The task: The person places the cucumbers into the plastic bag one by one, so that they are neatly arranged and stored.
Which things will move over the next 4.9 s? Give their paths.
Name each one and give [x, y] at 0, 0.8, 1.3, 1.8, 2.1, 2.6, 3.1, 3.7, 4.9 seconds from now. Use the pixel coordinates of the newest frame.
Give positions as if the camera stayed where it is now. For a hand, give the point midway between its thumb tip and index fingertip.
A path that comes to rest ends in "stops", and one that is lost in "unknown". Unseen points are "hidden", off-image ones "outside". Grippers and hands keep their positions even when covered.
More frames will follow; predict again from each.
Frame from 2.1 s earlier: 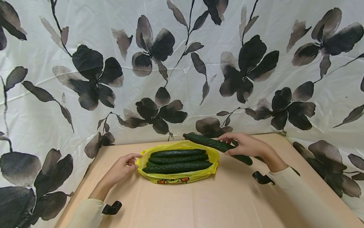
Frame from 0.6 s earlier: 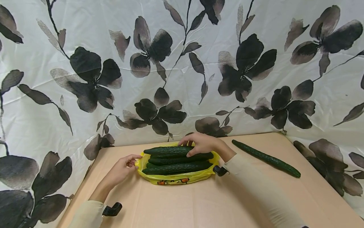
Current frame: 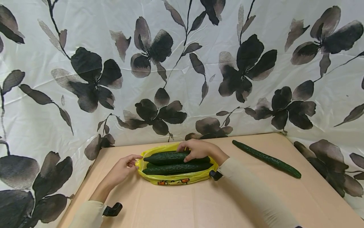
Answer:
right hand: [179, 158] [178, 158] [183, 153] [194, 146] [205, 146] [225, 147] [243, 149] [263, 152] [264, 156]

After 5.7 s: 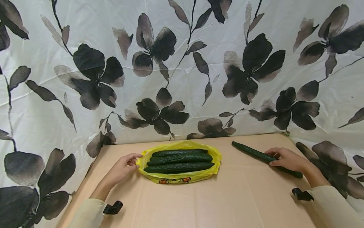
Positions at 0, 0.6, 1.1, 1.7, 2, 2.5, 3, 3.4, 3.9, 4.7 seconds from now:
slender dark green cucumber: [267, 158] [256, 154] [236, 147] [220, 143] [210, 143] [192, 144] [178, 146] [173, 148] [177, 150] [179, 152]
right hand: [267, 159] [259, 156] [239, 147] [223, 144] [214, 145] [197, 145] [182, 146] [177, 149] [179, 151] [180, 151]

